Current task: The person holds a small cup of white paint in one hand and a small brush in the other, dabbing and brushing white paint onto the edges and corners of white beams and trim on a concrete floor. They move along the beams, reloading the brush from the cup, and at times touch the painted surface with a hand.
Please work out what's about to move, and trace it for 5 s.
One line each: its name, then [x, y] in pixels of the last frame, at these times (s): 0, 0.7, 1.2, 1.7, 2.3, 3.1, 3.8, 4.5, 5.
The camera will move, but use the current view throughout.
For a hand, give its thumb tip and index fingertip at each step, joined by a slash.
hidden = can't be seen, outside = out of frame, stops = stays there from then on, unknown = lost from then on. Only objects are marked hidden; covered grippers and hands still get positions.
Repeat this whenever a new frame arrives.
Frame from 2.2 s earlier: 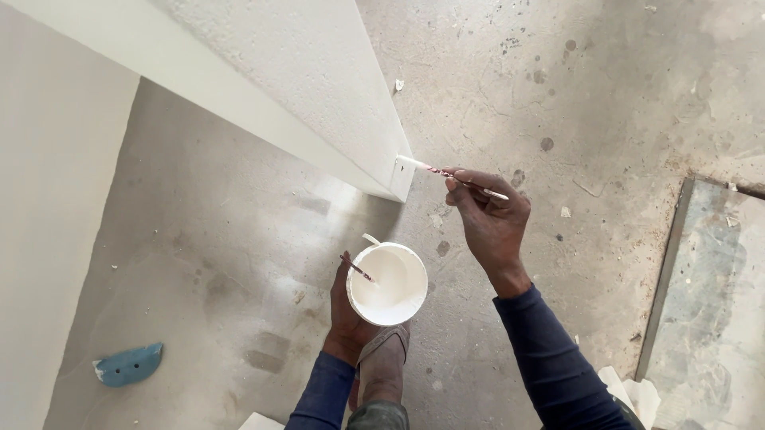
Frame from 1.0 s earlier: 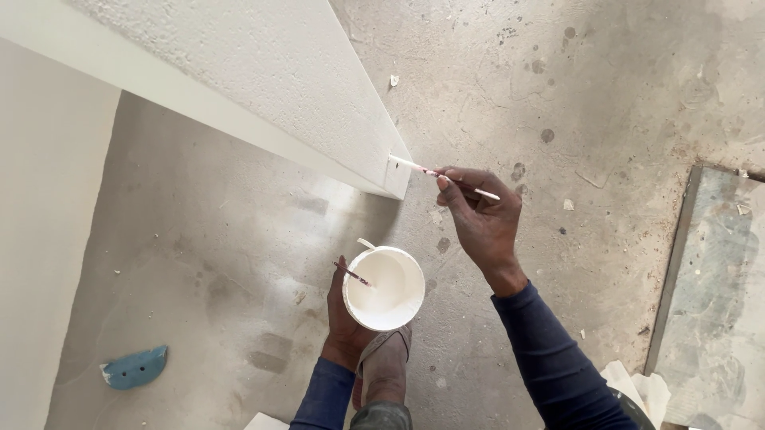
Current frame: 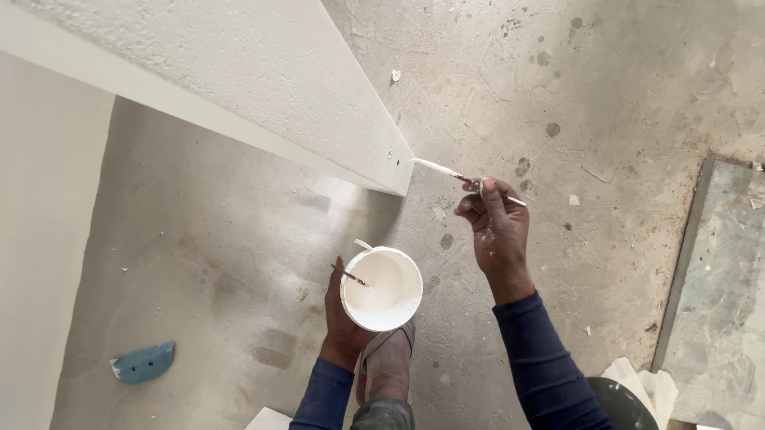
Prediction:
thin maroon paintbrush with white ends: [470, 182] [436, 293] [441, 292] [456, 280] [458, 283] [462, 191] [457, 186] [452, 190] [451, 191]
right hand: [491, 186]/[479, 185] [432, 303]/[430, 293] [439, 302]/[437, 289] [467, 274]/[462, 278] [477, 279]/[467, 281] [473, 196]/[467, 192] [466, 188]/[461, 185] [454, 195]/[454, 190] [450, 194]/[453, 190]

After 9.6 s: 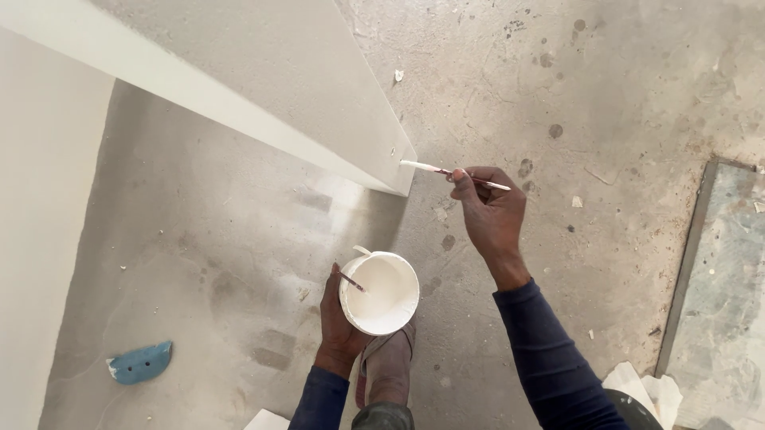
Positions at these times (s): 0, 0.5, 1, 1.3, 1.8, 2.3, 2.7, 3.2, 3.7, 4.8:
small white paint cup: [379, 293] [380, 293] [382, 292] [381, 292] [381, 294] [377, 289] [382, 292] [380, 292] [378, 291] [385, 275]
thin maroon paintbrush with white ends: [455, 174] [453, 175] [456, 178] [456, 177] [454, 179] [453, 266] [423, 293] [443, 277] [452, 268] [457, 188]
left hand: [333, 270]/[370, 260] [334, 270]/[371, 259] [334, 270]/[373, 260] [333, 269]/[372, 259] [333, 272]/[371, 260] [329, 269]/[369, 259] [331, 271]/[371, 262] [331, 271]/[371, 260] [328, 270]/[370, 260] [338, 254]/[372, 245]
right hand: [458, 174]/[461, 173] [455, 173]/[457, 174] [464, 178]/[461, 177] [467, 179]/[461, 177] [461, 180]/[457, 179] [461, 264]/[460, 260] [418, 300]/[420, 290] [446, 275]/[447, 278] [469, 261]/[460, 267] [471, 191]/[464, 190]

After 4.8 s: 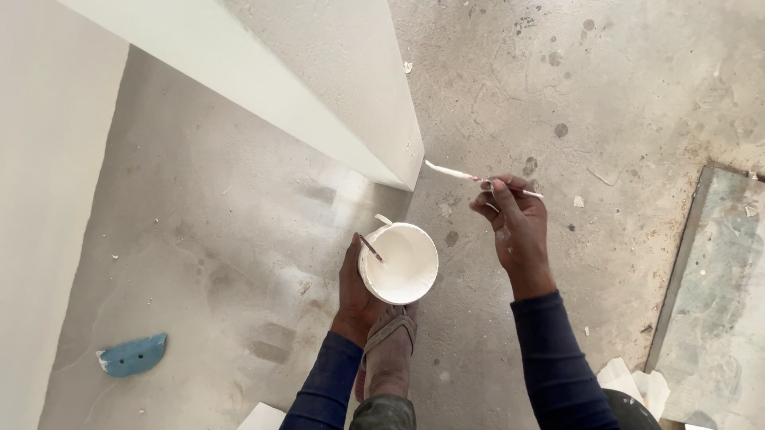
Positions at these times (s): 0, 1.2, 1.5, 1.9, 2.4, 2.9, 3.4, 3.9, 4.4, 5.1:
small white paint cup: [399, 263] [399, 268] [399, 267] [399, 269] [400, 270] [402, 268] [397, 264] [405, 268] [398, 270] [383, 294]
thin maroon paintbrush with white ends: [484, 180] [472, 171] [472, 172] [471, 173] [471, 168] [475, 170] [503, 218] [483, 267] [447, 270] [433, 294]
left hand: [354, 238]/[388, 231] [355, 242]/[388, 236] [355, 242]/[390, 236] [355, 243]/[390, 238] [356, 243]/[392, 237] [358, 241]/[394, 237] [354, 238]/[391, 233] [363, 236]/[403, 234] [358, 239]/[399, 238] [342, 256]/[382, 250]
right hand: [499, 185]/[491, 183] [477, 174]/[474, 170] [474, 176]/[472, 172] [474, 173]/[471, 169] [476, 169]/[474, 165] [476, 173]/[475, 169] [521, 220]/[513, 222] [490, 270]/[489, 266] [576, 234]/[528, 225] [454, 140]/[458, 123]

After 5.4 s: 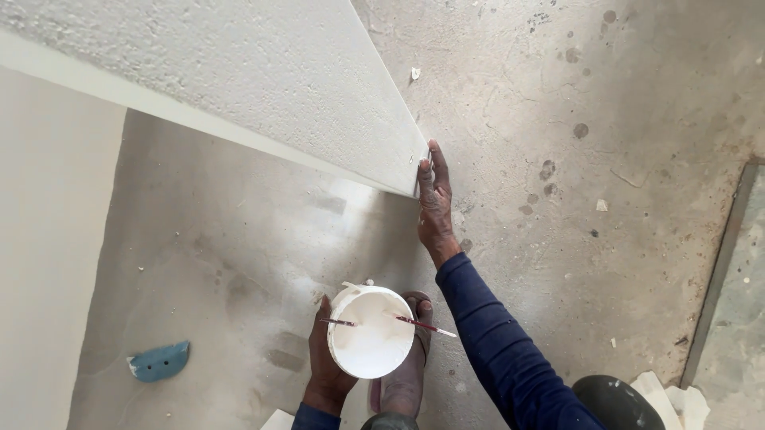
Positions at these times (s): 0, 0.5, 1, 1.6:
right hand: [425, 164]/[432, 144] [415, 167]/[417, 143] [403, 201]/[419, 155] [366, 201]/[410, 155]

